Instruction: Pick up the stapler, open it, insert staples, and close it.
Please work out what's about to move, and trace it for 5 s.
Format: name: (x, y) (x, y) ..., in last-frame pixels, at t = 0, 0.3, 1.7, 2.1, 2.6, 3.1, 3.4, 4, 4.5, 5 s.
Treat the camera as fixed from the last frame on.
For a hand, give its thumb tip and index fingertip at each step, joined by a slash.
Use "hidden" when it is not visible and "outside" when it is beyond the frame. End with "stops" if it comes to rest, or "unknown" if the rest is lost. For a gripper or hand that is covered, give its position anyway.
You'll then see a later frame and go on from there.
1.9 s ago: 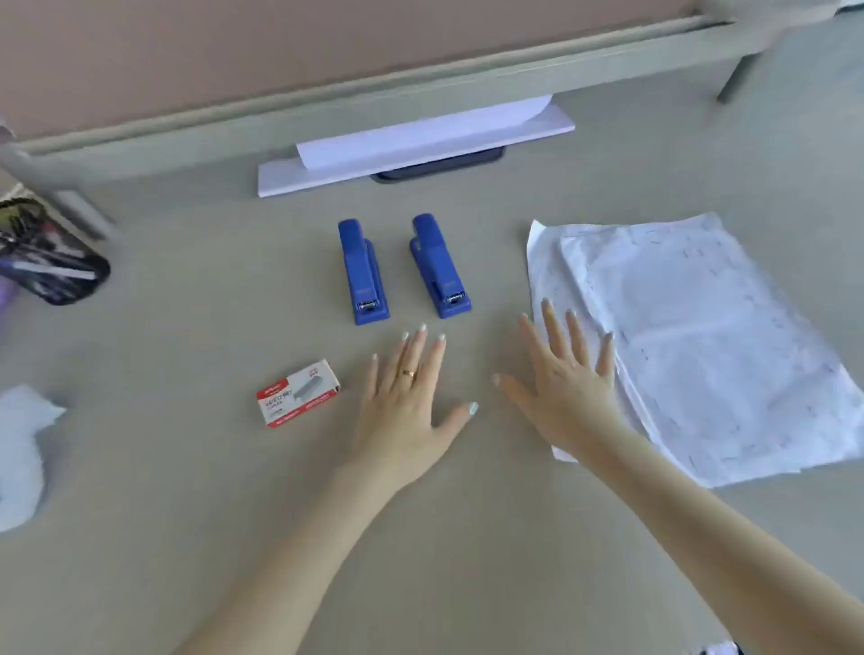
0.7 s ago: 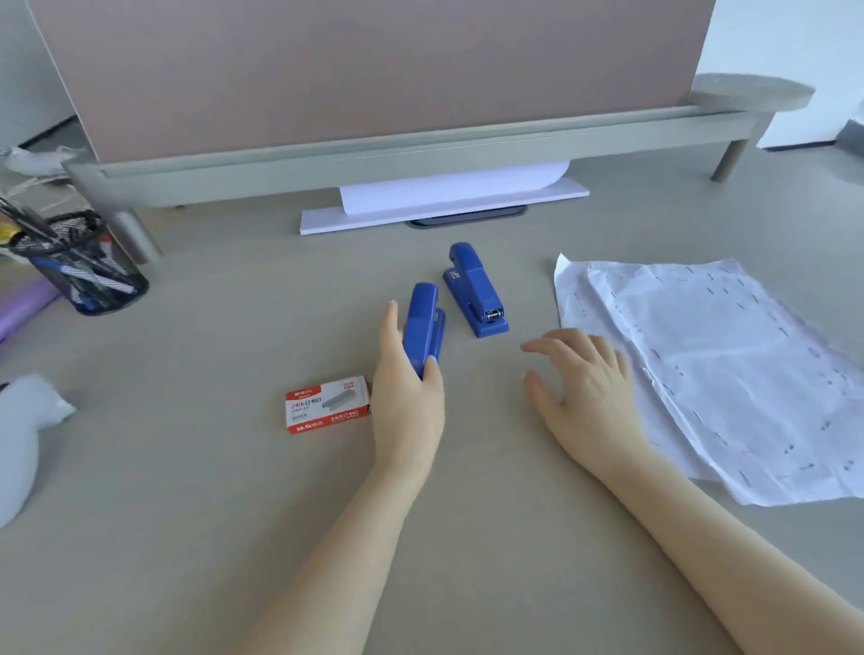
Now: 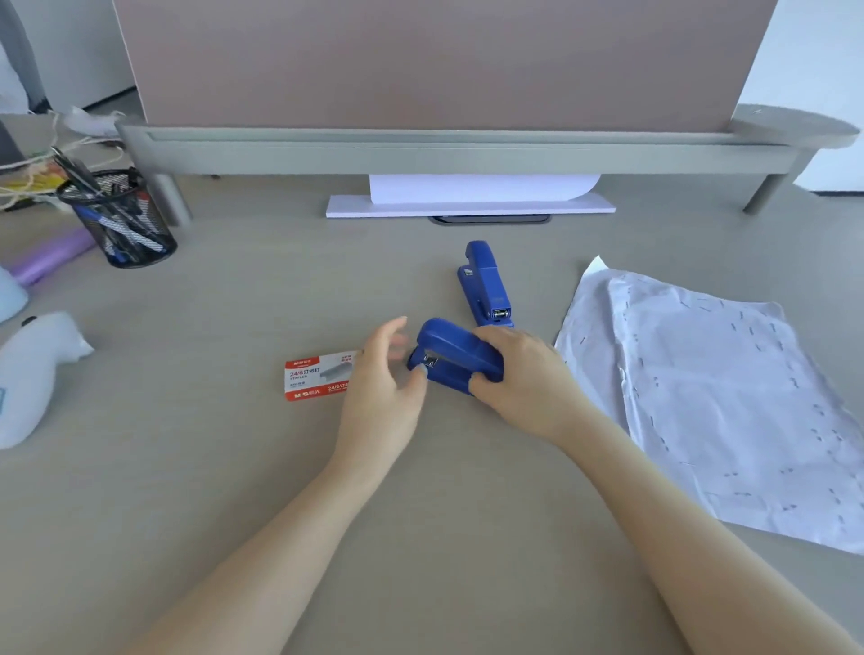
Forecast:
blue stapler: (456, 357) (456, 343) (508, 346) (516, 337) stops
red and white staple box: (320, 375) (320, 375) hidden (359, 332) (456, 328) (450, 324) (445, 322) (450, 321) (454, 323) (454, 327)
left hand: (422, 368)/(416, 318) (438, 354)/(437, 335) (395, 358)/(368, 302) (375, 343)/(362, 316) (466, 352)/(466, 307) (462, 351)/(459, 306) (455, 349)/(454, 303) (458, 351)/(457, 304) (463, 356)/(460, 310) (463, 359)/(459, 311)
right hand: (479, 370)/(474, 358) (473, 350)/(462, 329) (620, 328)/(629, 278) (565, 290)/(565, 247) (472, 323)/(462, 305) (474, 326)/(474, 306) (511, 325)/(472, 328) (492, 326)/(464, 310) (486, 331)/(485, 319) (482, 334)/(493, 338)

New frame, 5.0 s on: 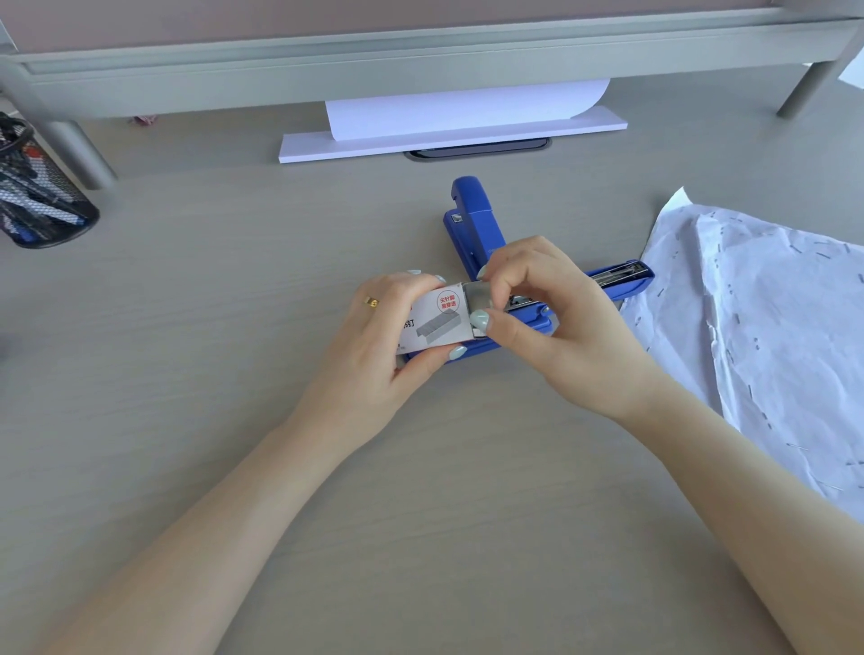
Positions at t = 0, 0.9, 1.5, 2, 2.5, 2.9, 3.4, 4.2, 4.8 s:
blue stapler: (529, 317) (529, 317) (529, 317) (529, 317) (529, 317) (480, 335) (462, 342) (514, 326) (461, 326)
red and white staple box: (435, 319) (362, 301) (354, 312) stops
strip of staples: hidden hidden (480, 329) (457, 337) (463, 305) (460, 310) (436, 324) (438, 323) hidden
left hand: (454, 344)/(444, 281) (377, 303)/(358, 283) (464, 329)/(452, 345) (461, 331)/(458, 326) (451, 329)/(425, 288) (437, 330)/(425, 331) (435, 332)/(430, 332) (434, 329)/(410, 356) (446, 326)/(426, 337)
right hand: (477, 311)/(491, 315) (456, 424)/(442, 406) (466, 342)/(463, 340) (461, 343)/(452, 338) (484, 296)/(465, 295) (482, 301)/(462, 302) (462, 322)/(436, 316) (624, 231)/(651, 260) (466, 319)/(437, 277)

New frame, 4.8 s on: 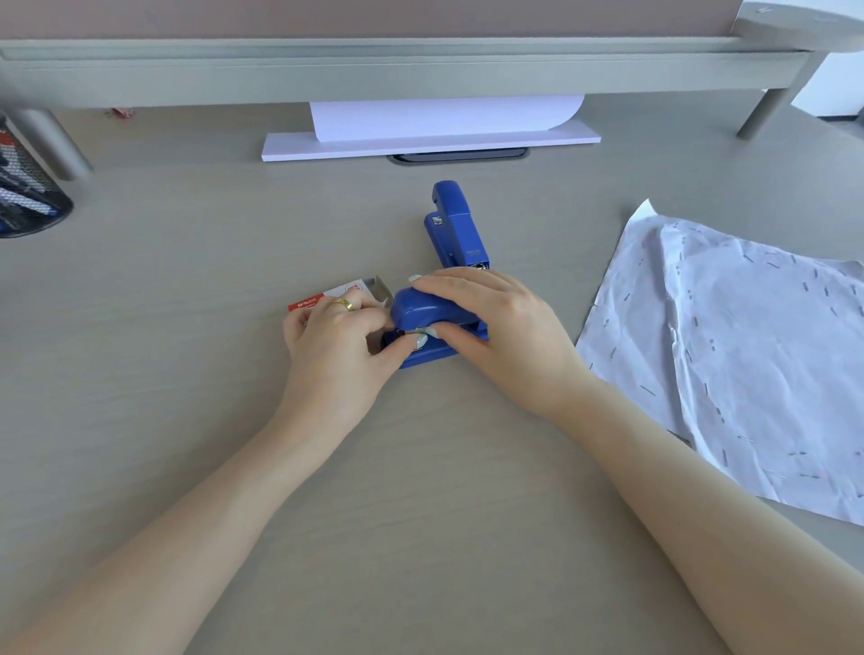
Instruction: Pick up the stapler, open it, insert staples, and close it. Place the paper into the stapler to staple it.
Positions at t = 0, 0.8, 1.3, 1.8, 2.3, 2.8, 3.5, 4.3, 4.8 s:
blue stapler: (435, 320) (554, 380) (565, 354) (594, 323) (596, 321) (584, 321) (581, 308) (581, 291) (585, 292)
white paper sheet with staples: (632, 317) (632, 317) (632, 317) (689, 276) (666, 271) (661, 278) (639, 255) (625, 293) (593, 332)
white paper sheet with staples: (772, 365) (772, 365) (772, 365) (786, 364) (776, 371) (785, 370) (753, 383) (759, 409) (746, 436)
left hand: (423, 324)/(403, 335) (530, 380)/(534, 278) (532, 342)/(500, 321) (548, 322)/(519, 309) (551, 319)/(526, 304) (541, 316)/(518, 303) (536, 321)/(511, 301) (539, 322)/(512, 294) (544, 320)/(517, 292)
right hand: (442, 317)/(414, 276) (548, 361)/(535, 323) (651, 390)/(653, 392) (623, 336)/(608, 351) (591, 356)/(573, 349) (601, 391)/(556, 332) (569, 326)/(538, 281) (574, 250)/(584, 260) (547, 265)/(544, 281)

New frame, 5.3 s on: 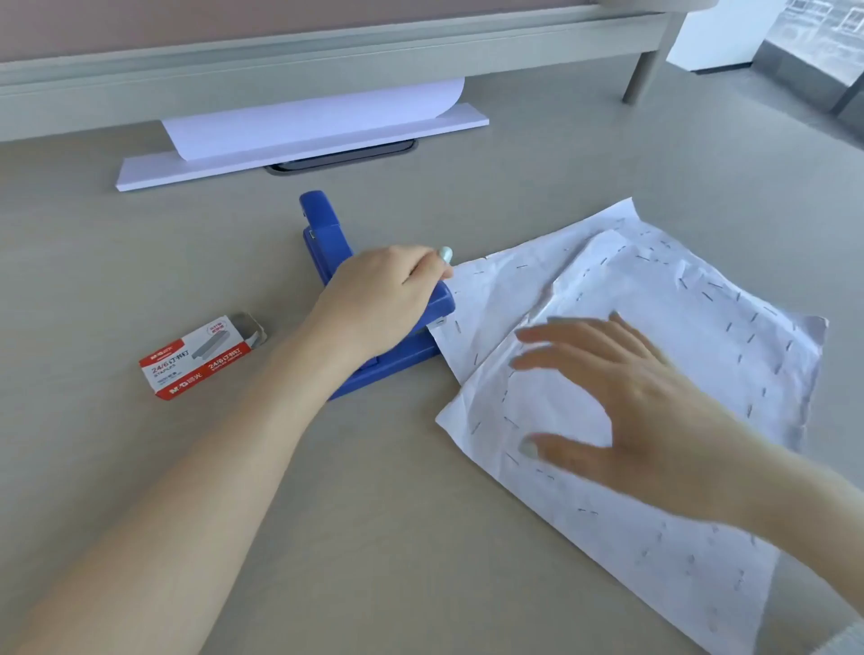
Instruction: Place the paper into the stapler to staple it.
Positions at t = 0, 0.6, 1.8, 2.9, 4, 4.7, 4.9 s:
blue stapler: (402, 338) (399, 350) (417, 322) (412, 324) (388, 351) stops
white paper sheet with staples: (502, 297) (502, 297) (532, 287) (524, 278) (524, 278) (538, 296) (572, 334)
white paper sheet with staples: (641, 398) (762, 333) (769, 300) stops
left hand: (437, 247)/(451, 279) (436, 257)/(425, 303) (403, 255)/(404, 259) (365, 284)/(379, 275) (356, 246)/(370, 241) (483, 429)/(492, 372) (521, 405)/(541, 371)
right hand: (514, 444)/(496, 374) (722, 362)/(729, 312) (541, 380)/(533, 397) (436, 281)/(405, 273) (457, 320)/(476, 266) (634, 382)/(578, 375) (682, 404)/(636, 406)

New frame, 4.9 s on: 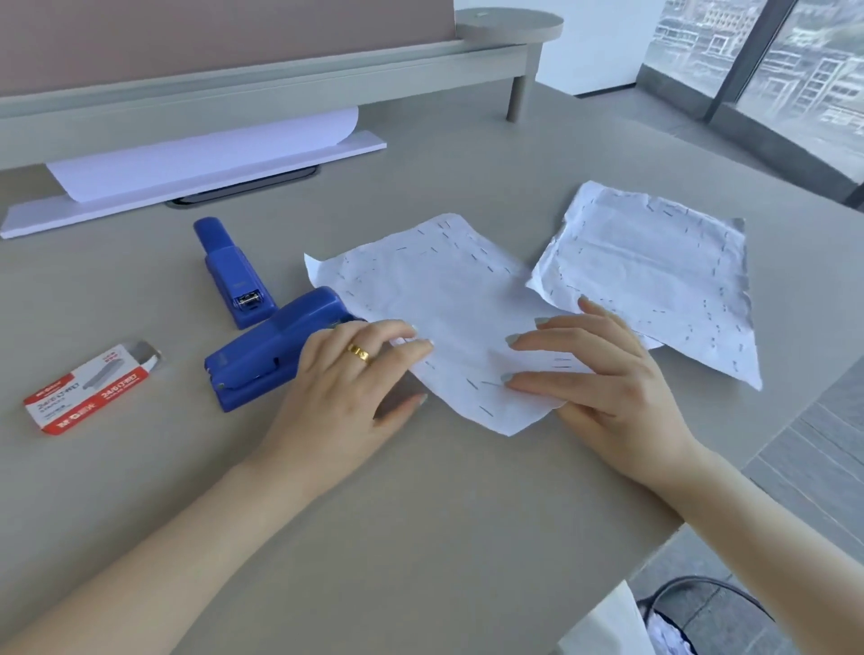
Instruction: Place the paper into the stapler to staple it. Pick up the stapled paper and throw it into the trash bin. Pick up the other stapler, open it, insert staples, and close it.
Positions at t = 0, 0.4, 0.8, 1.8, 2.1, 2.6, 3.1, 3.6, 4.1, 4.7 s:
white paper sheet with staples: (452, 313) (484, 332) (496, 321) (559, 197) outside outside outside outside outside hidden
white paper sheet with staples: (648, 274) (648, 274) (648, 274) (648, 274) (648, 274) (648, 274) (648, 274) (648, 274) (648, 274) (596, 275)
left hand: (413, 381)/(426, 349) (375, 333)/(412, 356) (441, 333)/(454, 310) (476, 190)/(463, 191) (766, 9)/(624, 14) outside (753, 606)/(774, 613) (782, 610)/(745, 564) outside (579, 361)/(584, 298)
right hand: (544, 359)/(505, 365) (616, 340)/(599, 350) (593, 353)/(579, 347) (717, 208)/(682, 237) outside/(843, 224) outside outside outside outside (589, 374)/(586, 315)

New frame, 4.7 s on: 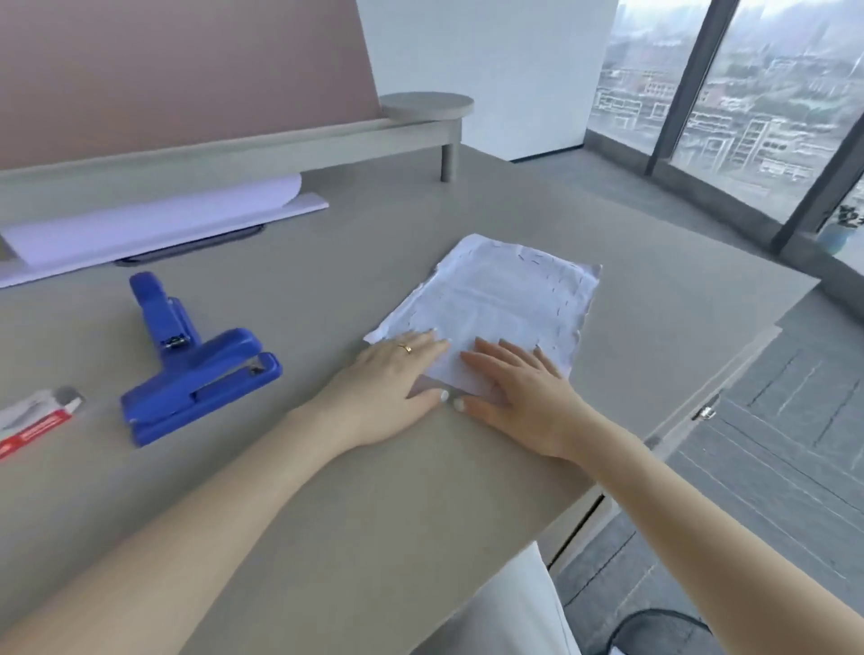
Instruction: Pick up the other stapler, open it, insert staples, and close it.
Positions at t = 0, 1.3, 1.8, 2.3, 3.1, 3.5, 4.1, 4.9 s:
blue stapler: (165, 317) (122, 303) (85, 372) (71, 406) (110, 396) (135, 401) (214, 381) (193, 380)
red and white staple box: (30, 421) (30, 421) (30, 421) (30, 421) (30, 421) (30, 421) (30, 421) (44, 400)
white paper sheet with staples: (493, 308) (419, 294) stops
left hand: (445, 383)/(450, 327) (154, 304)/(112, 269) (162, 382)/(161, 336) (133, 415)/(134, 374) (146, 403)/(152, 391) (167, 408)/(157, 409) (164, 409)/(153, 412) (37, 412)/(17, 381)
right hand: (456, 394)/(458, 342) (230, 359)/(250, 323) (89, 341)/(124, 322) (159, 397)/(113, 369) (89, 402)/(145, 374) (147, 313)/(159, 332) (358, 309)/(346, 278) (153, 361)/(104, 349)

